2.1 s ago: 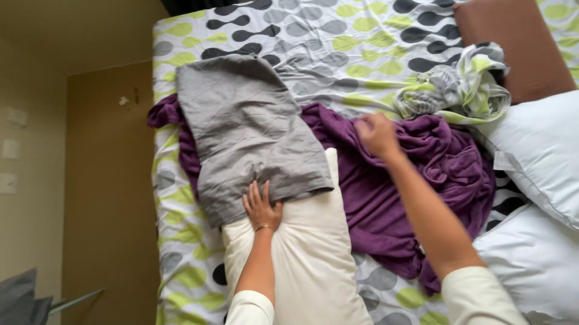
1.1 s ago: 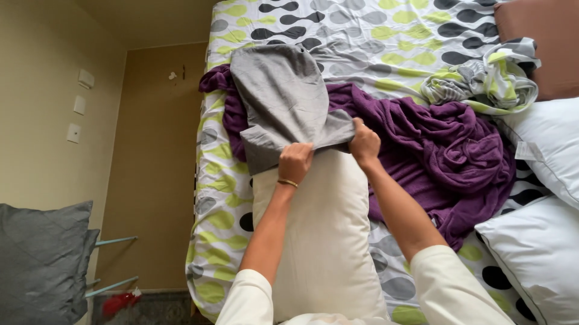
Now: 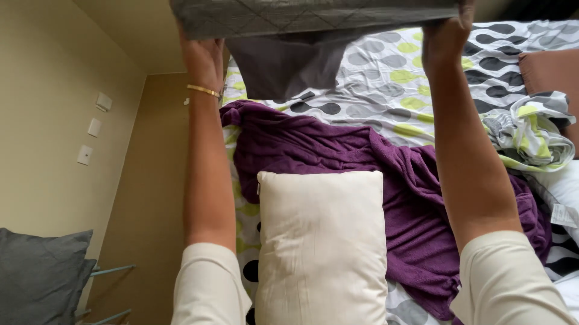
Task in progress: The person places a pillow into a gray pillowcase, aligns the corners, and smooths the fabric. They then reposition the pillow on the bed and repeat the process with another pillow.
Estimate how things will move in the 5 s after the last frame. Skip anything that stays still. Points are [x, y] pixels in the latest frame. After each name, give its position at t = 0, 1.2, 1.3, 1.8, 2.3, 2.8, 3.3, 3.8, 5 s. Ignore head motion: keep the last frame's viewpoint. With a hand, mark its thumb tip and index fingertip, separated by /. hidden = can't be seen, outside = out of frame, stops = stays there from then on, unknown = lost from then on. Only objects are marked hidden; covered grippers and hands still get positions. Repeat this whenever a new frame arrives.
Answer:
gray pillowcase: [299, 36] [317, 100] [318, 98] [318, 101] [320, 104] [324, 103] [329, 105] stops
cream pillow: [322, 262] [322, 262] [322, 262] [322, 262] [330, 262] [326, 259] [332, 256] [333, 249] [343, 246]
left hand: [202, 34]/[206, 21] [284, 151]/[282, 149] [287, 149]/[283, 148] [281, 148]/[273, 145] [371, 186]/[362, 192] [357, 174]/[353, 177] [361, 177]/[359, 179] [356, 170]/[354, 174] [349, 144]/[343, 146]
right hand: [442, 12]/outside [390, 170]/[386, 172] [389, 167]/[383, 168] [394, 168]/[393, 165] [392, 169]/[389, 169] [394, 168]/[388, 167] [397, 170]/[391, 171] [398, 175]/[392, 177] [401, 179]/[397, 183]

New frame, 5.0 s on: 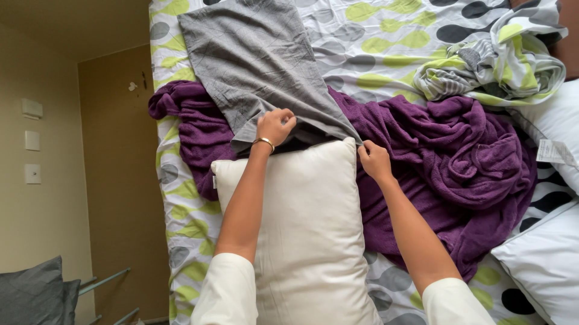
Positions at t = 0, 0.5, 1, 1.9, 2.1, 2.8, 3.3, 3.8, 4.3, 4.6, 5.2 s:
gray pillowcase: [262, 74] [263, 78] [273, 97] [255, 105] [256, 98] [257, 95] [249, 102] [248, 103] [259, 97] [253, 98] [261, 95]
cream pillow: [303, 242] [303, 242] [303, 242] [292, 254] [294, 258] [290, 257] [296, 250] stops
left hand: [298, 120]/[292, 122] [296, 138]/[292, 137] [291, 171]/[287, 173] [232, 178]/[225, 181] [241, 185]/[235, 187] [256, 197]/[253, 189] [254, 174]/[255, 175] [229, 176]/[225, 163] [222, 179]/[221, 172] [219, 177]/[220, 177] [224, 171]/[222, 157]
right hand: [362, 147]/[359, 151] [363, 157]/[361, 154] [352, 185]/[352, 184] [253, 173]/[251, 164] [240, 159]/[240, 144] [242, 158]/[235, 144] [226, 164]/[229, 161] [232, 187]/[231, 186] [263, 209]/[260, 195] [330, 171]/[341, 155] [355, 167]/[355, 163]

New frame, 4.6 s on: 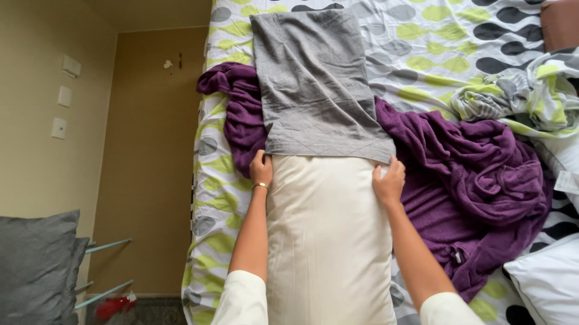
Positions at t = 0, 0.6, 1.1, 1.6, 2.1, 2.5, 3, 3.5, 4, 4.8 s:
gray pillowcase: [318, 87] [325, 86] [327, 90] [331, 97] [332, 92] [333, 97] [328, 109] [329, 106] [327, 104] [323, 106]
left hand: [268, 155]/[268, 156] [274, 150]/[276, 137] [269, 150]/[270, 146] [285, 189]/[283, 188] [281, 151]/[286, 146] [293, 185]/[297, 186] [280, 190]/[282, 192] [286, 178]/[287, 184] [269, 158]/[270, 146] [257, 172]/[254, 163]
right hand: [377, 167]/[391, 154] [398, 168]/[399, 165] [400, 183]/[401, 184] [404, 165]/[405, 162] [391, 174]/[396, 175] [373, 175]/[376, 177] [396, 171]/[398, 172] [397, 171]/[398, 169] [392, 198]/[396, 200] [388, 187]/[388, 172]

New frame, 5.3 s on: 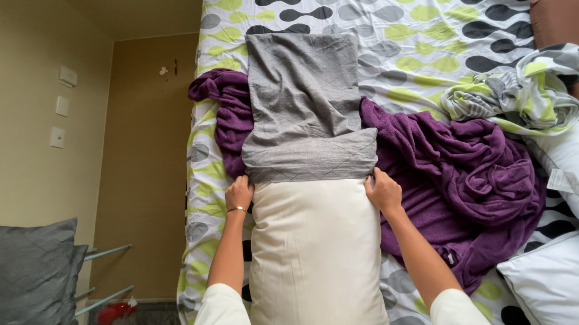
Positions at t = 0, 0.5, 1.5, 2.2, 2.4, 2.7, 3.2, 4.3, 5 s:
gray pillowcase: [306, 110] [305, 115] [307, 116] [307, 130] [307, 127] [303, 128] [307, 132] [314, 130] [313, 135]
left hand: [252, 186]/[248, 185] [257, 203]/[253, 201] [258, 198]/[252, 195] [277, 217]/[283, 218] [269, 214]/[277, 214] [248, 190]/[253, 187] [265, 221]/[274, 217] [341, 210]/[344, 211] [331, 214]/[333, 213]
right hand: [370, 177]/[375, 169] [375, 176]/[377, 173] [373, 175]/[373, 168] [380, 187]/[380, 178] [377, 186]/[377, 181] [362, 212]/[365, 211] [377, 184]/[381, 178] [378, 199]/[378, 196] [377, 212]/[379, 208]

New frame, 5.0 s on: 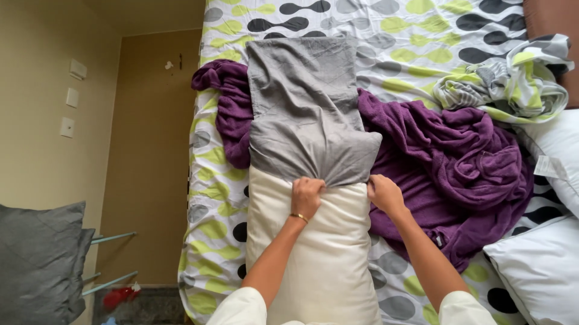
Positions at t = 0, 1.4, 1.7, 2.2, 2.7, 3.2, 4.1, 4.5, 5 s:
gray pillowcase: [308, 113] [304, 111] [303, 108] [298, 112] [294, 115] [295, 118] [286, 132] [291, 108] [306, 124]
cream pillow: [309, 230] [309, 230] [309, 230] [309, 230] [309, 230] [309, 230] [295, 232] [290, 214] [309, 224]
left hand: [324, 187]/[326, 186] [322, 180]/[324, 178] [255, 170]/[256, 153] [244, 166]/[247, 162] [247, 196]/[252, 193] [247, 199]/[254, 195] [291, 236]/[291, 221] [344, 199]/[340, 192] [279, 226]/[254, 225]
right hand: [369, 187]/[371, 184] [366, 195]/[367, 194] [339, 176]/[343, 162] [314, 192]/[311, 191] [284, 186]/[280, 183] [303, 187]/[299, 175] [319, 207]/[322, 184] [347, 207]/[332, 203] [342, 226]/[361, 211]

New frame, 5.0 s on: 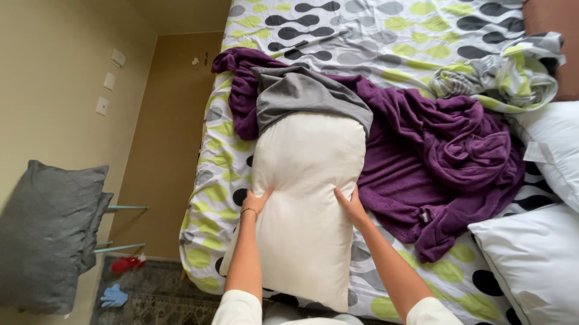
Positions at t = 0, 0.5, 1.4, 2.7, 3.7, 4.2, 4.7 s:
gray pillowcase: [309, 94] [297, 106] [302, 96] [311, 105] [311, 120] stops
cream pillow: [303, 191] [300, 210] [307, 206] stops
left hand: [275, 186]/[252, 187] [257, 226]/[248, 236] [286, 130]/[286, 130] [347, 139]/[343, 140] [321, 181]/[327, 180] [271, 162]/[278, 157] [292, 175]/[294, 165]
right hand: [333, 188]/[353, 182] [336, 204]/[343, 197] [338, 130]/[341, 121] [371, 155]/[373, 152] [354, 180]/[350, 173] [362, 186]/[359, 180] [357, 171]/[354, 165]

